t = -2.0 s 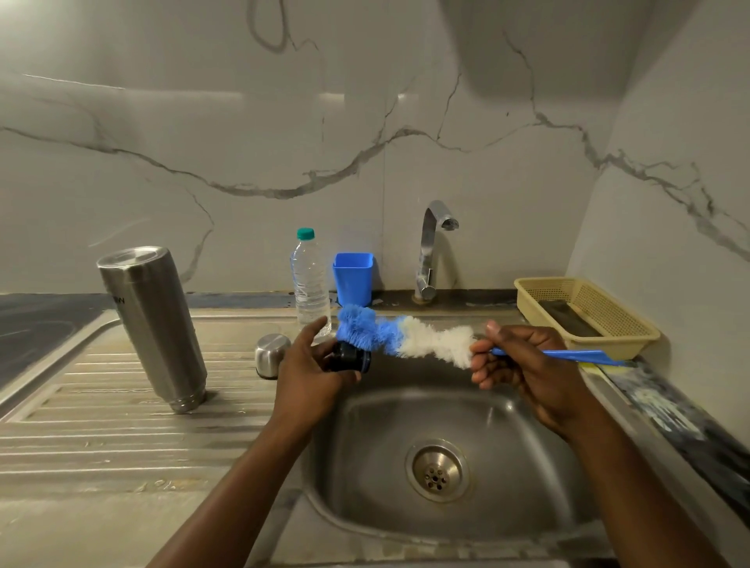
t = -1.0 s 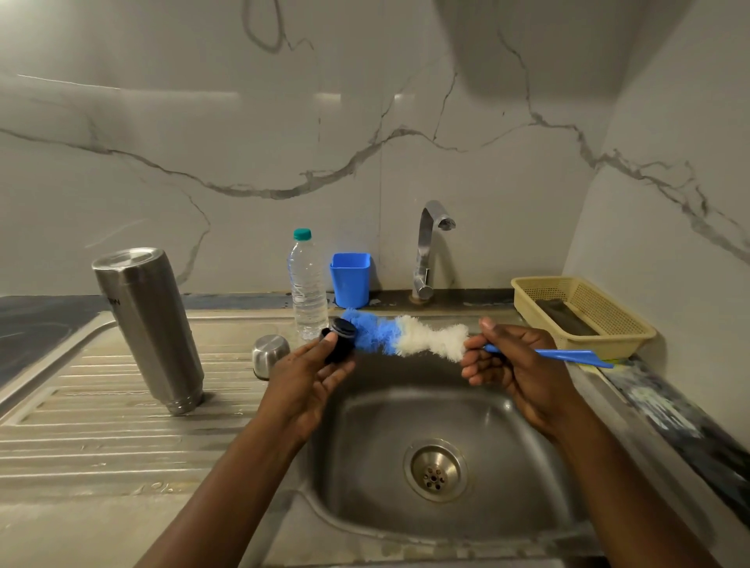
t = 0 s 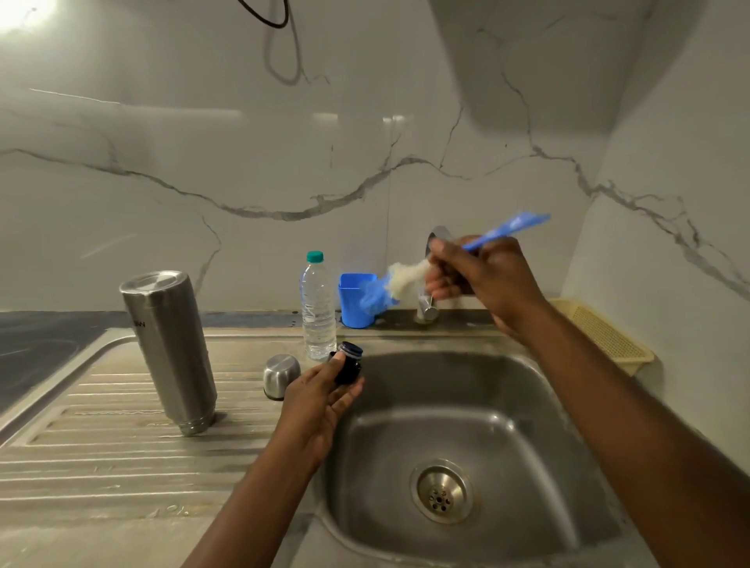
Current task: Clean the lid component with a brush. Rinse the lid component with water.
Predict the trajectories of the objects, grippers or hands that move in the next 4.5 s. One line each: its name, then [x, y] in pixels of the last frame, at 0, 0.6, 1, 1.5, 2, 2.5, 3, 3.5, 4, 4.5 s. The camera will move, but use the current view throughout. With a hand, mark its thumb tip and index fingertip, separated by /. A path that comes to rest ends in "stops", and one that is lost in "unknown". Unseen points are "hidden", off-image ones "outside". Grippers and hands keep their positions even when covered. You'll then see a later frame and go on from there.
blue and white bottle brush: [417, 273] [365, 238] [360, 261] [366, 252] stops
black flask stopper: [347, 363] [344, 361] [345, 359] [346, 362] [419, 341] [457, 308] [454, 311] [451, 311] [448, 316] [437, 311]
left hand: [343, 360]/[347, 361] [339, 358]/[342, 361] [341, 358]/[343, 361] [342, 359]/[343, 360] [421, 333]/[419, 333] [430, 297]/[430, 286] [426, 294]/[428, 291] [434, 304]/[443, 308] [433, 304]/[442, 308] [426, 297]/[433, 315]
right hand: [438, 242]/[433, 263] [369, 207]/[374, 215] [361, 230]/[360, 235] [387, 219]/[383, 223] [412, 358]/[414, 311] [448, 319]/[457, 294] [446, 322]/[460, 302] [442, 322]/[451, 290] [444, 325]/[452, 293] [444, 318]/[450, 296]

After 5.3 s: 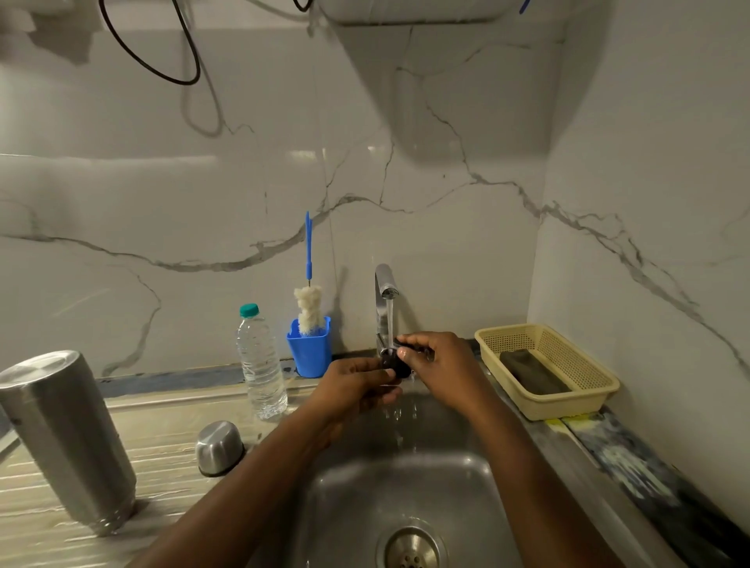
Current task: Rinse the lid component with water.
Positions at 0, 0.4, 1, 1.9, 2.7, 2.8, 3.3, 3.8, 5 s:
black flask stopper: [396, 362] [394, 360] [396, 367] [381, 365] [399, 368] [398, 373] [413, 374] [394, 370] [174, 497]
left hand: [390, 377]/[395, 369] [382, 376]/[389, 363] [372, 369]/[379, 360] [367, 355]/[380, 361] [378, 358]/[385, 360] [366, 361]/[377, 365] [367, 355]/[384, 338] [381, 350]/[384, 363] [192, 499]/[183, 460]
right hand: [401, 349]/[397, 332] [395, 361]/[392, 336] [404, 385]/[409, 349] [392, 371]/[391, 338] [387, 382]/[393, 345] [386, 388]/[394, 352] [406, 389]/[413, 356] [385, 391]/[390, 355] [297, 449]/[287, 426]

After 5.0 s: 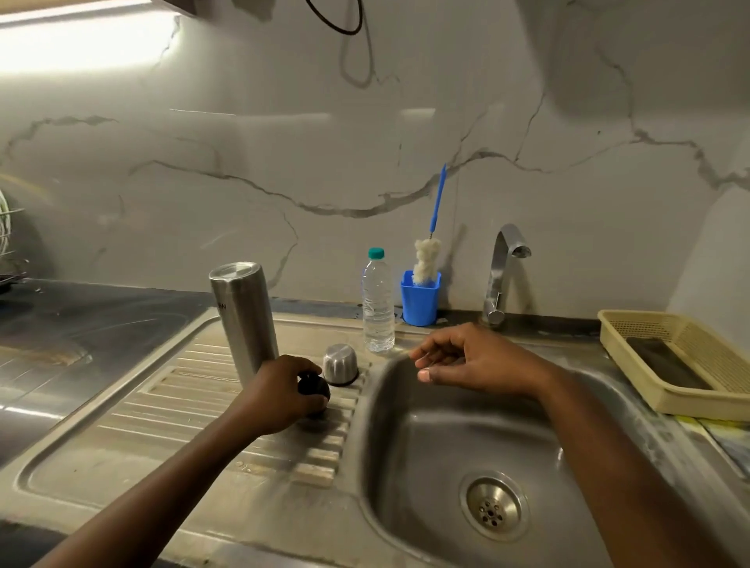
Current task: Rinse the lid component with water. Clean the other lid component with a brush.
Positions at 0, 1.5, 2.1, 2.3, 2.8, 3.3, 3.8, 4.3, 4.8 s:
blue and white bottle brush: [428, 249] [428, 249] [424, 240] [430, 207] [498, 247] [527, 342] [513, 359] [524, 361] [520, 364]
steel flask cap: [340, 364] [423, 363] [426, 377] [426, 379] [428, 375] [424, 355] [424, 369] [420, 369] [429, 377]
left hand: [325, 396]/[317, 366] [436, 369]/[417, 337] [438, 385]/[413, 353] [437, 383]/[415, 353] [433, 376]/[421, 355] [426, 352]/[427, 346] [426, 362]/[431, 358] [421, 362]/[425, 359] [430, 371]/[431, 369]
right hand: [419, 375]/[410, 355] [415, 275]/[435, 249] [423, 219]/[433, 222] [432, 181]/[439, 190] [543, 213]/[528, 232] [576, 345]/[562, 350] [557, 362]/[544, 370] [574, 363]/[559, 370] [569, 368]/[554, 375]

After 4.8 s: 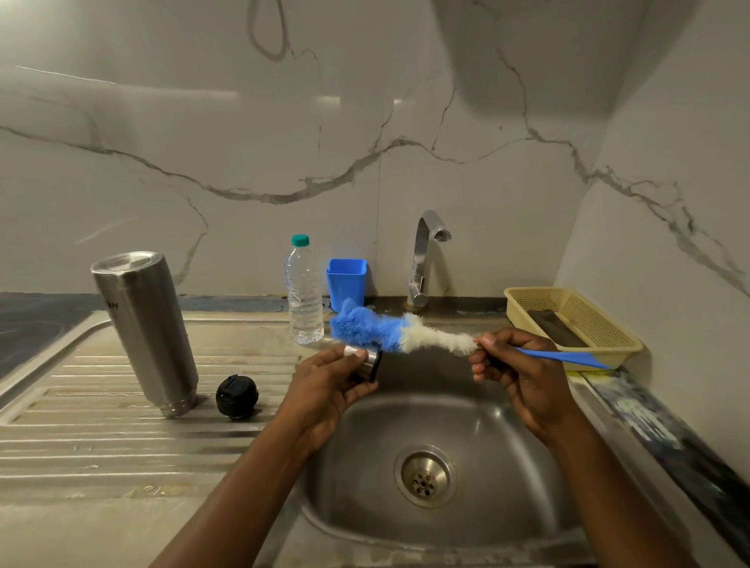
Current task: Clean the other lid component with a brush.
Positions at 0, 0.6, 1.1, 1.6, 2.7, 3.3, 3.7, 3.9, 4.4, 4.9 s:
blue and white bottle brush: [446, 340] [451, 340] [458, 340] [456, 342] [464, 339] [452, 338] [463, 336] [452, 335] [462, 339] [445, 340]
steel flask cap: [362, 362] [359, 359] [352, 356] [358, 361] [352, 355] [352, 352] [348, 349] [344, 347] [342, 351] [353, 354]
left hand: [364, 356]/[364, 354] [367, 357]/[360, 340] [360, 357]/[358, 347] [372, 366]/[361, 346] [354, 352]/[346, 332] [356, 352]/[352, 339] [350, 344]/[350, 339] [346, 341]/[347, 342] [349, 353]/[345, 334] [361, 355]/[352, 332]
right hand: [488, 339]/[476, 346] [488, 338]/[479, 347] [498, 335]/[489, 344] [496, 337]/[485, 346] [506, 337]/[496, 343] [490, 338]/[481, 344] [500, 335]/[492, 341] [488, 337]/[480, 344] [499, 335]/[491, 345] [483, 340]/[472, 347]

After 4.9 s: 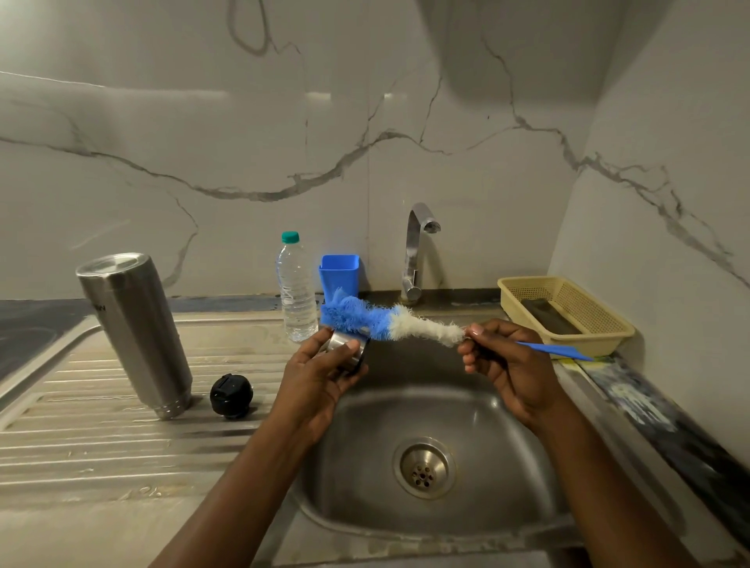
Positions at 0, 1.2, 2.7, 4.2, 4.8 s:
blue and white bottle brush: [437, 331] [454, 330] [456, 330] [445, 339] [451, 337]
steel flask cap: [346, 349] [331, 338] [334, 340] [343, 354] [338, 351]
left hand: [354, 350]/[344, 327] [344, 341]/[329, 323] [335, 341]/[330, 325] [364, 374]/[328, 321] [357, 373]/[314, 318]
right hand: [474, 330]/[464, 338] [490, 327]/[486, 334] [492, 328]/[485, 333] [483, 339]/[475, 347] [490, 334]/[480, 341]

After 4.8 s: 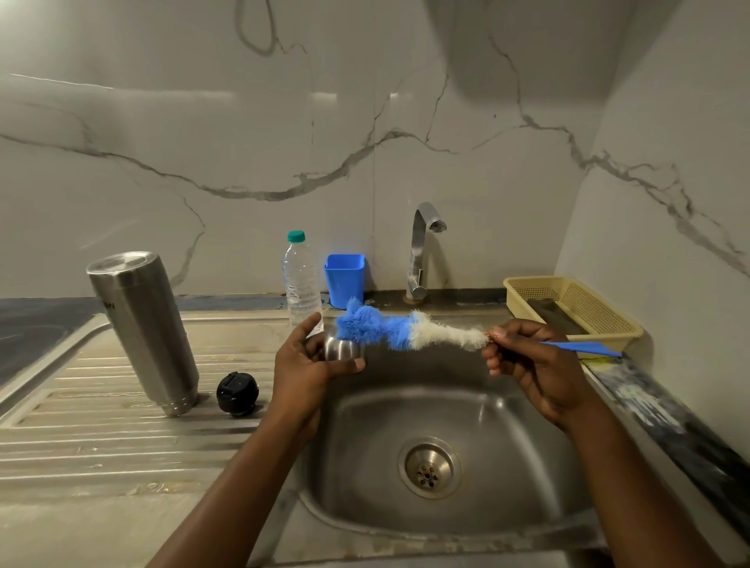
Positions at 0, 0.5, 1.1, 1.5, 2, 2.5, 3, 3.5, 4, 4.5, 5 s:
blue and white bottle brush: [457, 336] [443, 334] [444, 333] [446, 333] [434, 344] [439, 337] [437, 338] [437, 343] [430, 341] [431, 343] [436, 344]
steel flask cap: [343, 350] [354, 350] [337, 335] [345, 339] [338, 343] [342, 340] [339, 339] [332, 343] [329, 343] [332, 339] [337, 341]
left hand: [362, 371]/[320, 317] [372, 374]/[339, 316] [326, 325]/[342, 329] [338, 330]/[347, 330] [332, 328]/[342, 331] [336, 331]/[344, 330] [334, 330]/[341, 329] [327, 322]/[335, 331] [322, 323]/[330, 333] [327, 324]/[332, 331] [333, 328]/[338, 332]
right hand: [496, 333]/[486, 340] [482, 335]/[471, 340] [489, 327]/[470, 331] [486, 310]/[466, 339] [467, 342]/[455, 350] [472, 323]/[460, 349] [469, 321]/[461, 363] [464, 342]/[456, 354] [465, 342]/[459, 352] [465, 330]/[461, 357] [470, 322]/[466, 361]

